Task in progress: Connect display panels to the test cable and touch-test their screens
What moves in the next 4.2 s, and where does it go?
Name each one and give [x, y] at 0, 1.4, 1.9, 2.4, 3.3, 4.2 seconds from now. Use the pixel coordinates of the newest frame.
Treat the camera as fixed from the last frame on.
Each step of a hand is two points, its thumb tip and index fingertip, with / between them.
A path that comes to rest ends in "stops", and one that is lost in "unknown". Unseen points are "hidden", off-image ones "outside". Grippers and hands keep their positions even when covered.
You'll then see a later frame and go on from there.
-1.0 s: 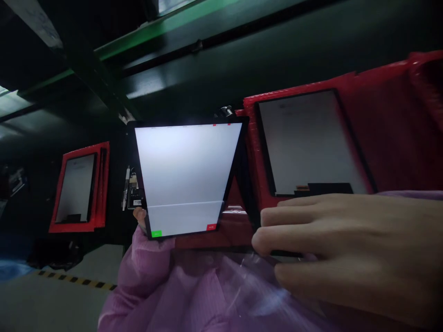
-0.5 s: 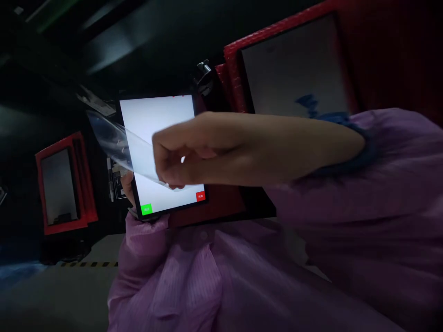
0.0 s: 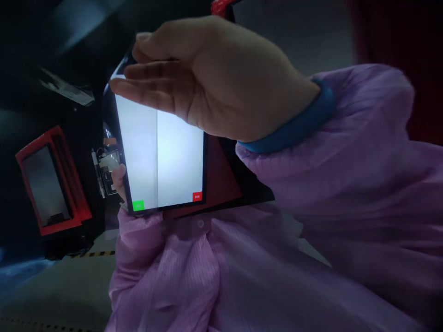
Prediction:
black-framed display panel: [165, 148] hidden hidden [152, 141] [143, 151] [168, 152]
clear protective film: [132, 129] hidden hidden [163, 127] hidden hidden

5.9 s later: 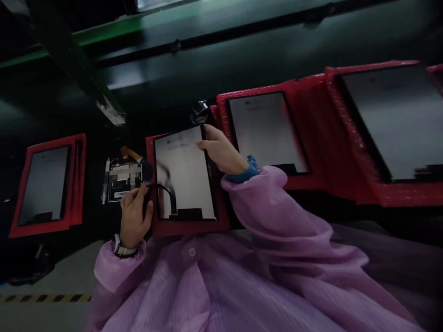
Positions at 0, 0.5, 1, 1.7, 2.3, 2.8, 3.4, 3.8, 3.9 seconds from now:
black and orange test ribbon cable: [147, 172] [155, 166] [160, 176] [157, 178] [157, 176] [164, 184] stops
left hand: [150, 201]/[148, 185] [138, 187]/[145, 180] [144, 158]/[146, 163] [147, 160]/[149, 162] [153, 164]/[156, 157] [167, 184]/[164, 187] stops
right hand: [197, 144]/[188, 131] [168, 160]/[170, 149] [148, 180]/[151, 181] [179, 216]/[179, 214] [180, 213]/[180, 216] [198, 213]/[202, 196] [179, 219]/[176, 213] [182, 217]/[178, 210] [188, 214]/[185, 205]

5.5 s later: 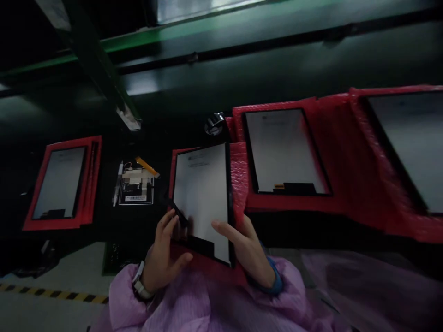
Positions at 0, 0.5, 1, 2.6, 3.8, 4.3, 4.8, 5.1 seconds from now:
black-framed display panel: [202, 201] [249, 210] [100, 178] [62, 185] [59, 180] stops
red bubble-wrap sleeve: [216, 210] [191, 307] [131, 244] [65, 193] [61, 189] stops
black and orange test ribbon cable: [165, 194] [151, 183] stops
left hand: [189, 254]/[176, 217] [176, 281]/[181, 241] [47, 232]/[54, 216] [32, 207]/[31, 208] [151, 214]/[151, 203] stops

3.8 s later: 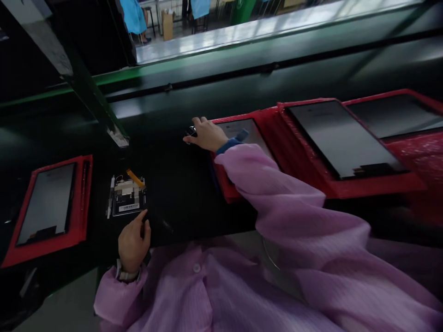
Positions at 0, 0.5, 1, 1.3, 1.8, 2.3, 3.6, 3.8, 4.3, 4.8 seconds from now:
black and orange test ribbon cable: [142, 194] [142, 194] [142, 194] [142, 194] [142, 194] [142, 194] [139, 187] [126, 182] [142, 189] [142, 189]
black-framed display panel: [244, 140] [244, 140] [244, 140] [244, 140] [249, 147] [245, 170] [188, 189] [185, 188] [181, 189] [181, 189]
red bubble-wrap sleeve: [244, 148] [244, 148] [244, 148] [244, 148] [247, 153] [245, 177] [190, 195] [187, 193] [184, 192] [184, 192]
left hand: [147, 221]/[146, 211] [146, 220]/[147, 213] [146, 219]/[147, 213] [144, 220]/[147, 213] [198, 240]/[210, 236] [235, 198]/[229, 192] [147, 219]/[153, 209] [125, 210]/[126, 201] [151, 228]/[158, 224] [151, 236]/[158, 233]
right hand: [186, 139]/[193, 124] [192, 140]/[185, 123] [191, 136]/[186, 130] [202, 148]/[195, 133] [238, 191]/[230, 186] [237, 224]/[228, 221] [224, 209]/[221, 205] [219, 210]/[214, 203] [221, 189]/[218, 180] [226, 197]/[218, 184]

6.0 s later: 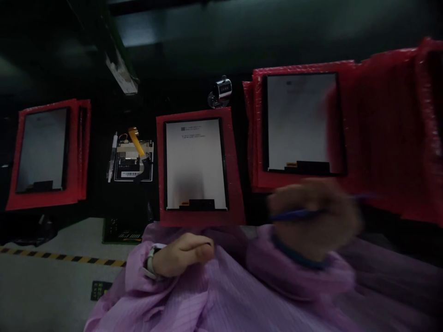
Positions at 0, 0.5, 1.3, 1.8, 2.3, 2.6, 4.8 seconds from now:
blue pen: [320, 207] [222, 204] [237, 199] outside [396, 143] outside [258, 218]
left hand: [214, 245]/[201, 262] [208, 228]/[211, 242] [204, 215]/[209, 215] [215, 231]/[208, 241] [222, 231]/[219, 239] [227, 233]/[226, 239] unknown
right hand: [311, 185]/[310, 220] [197, 194]/[198, 194] [207, 189]/[215, 201] [355, 142]/[369, 148] [318, 136]/[333, 153] [377, 136]/[374, 153] [209, 211]/[194, 182]

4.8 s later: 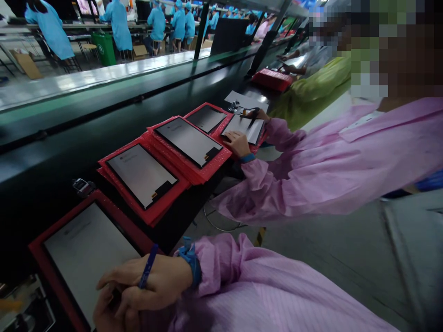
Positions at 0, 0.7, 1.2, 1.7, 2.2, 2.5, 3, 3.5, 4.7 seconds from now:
black and orange test ribbon cable: [21, 306] [21, 306] [21, 306] [21, 306] [21, 306] [21, 306] outside outside [59, 275]
right hand: [116, 304]/[96, 287] [106, 197]/[102, 189] [115, 195]/[109, 197] [107, 212]/[101, 212] [106, 223]/[102, 222] [107, 227]/[104, 225] [108, 229]/[105, 227] [106, 230]/[105, 229] [81, 246]/[76, 247]

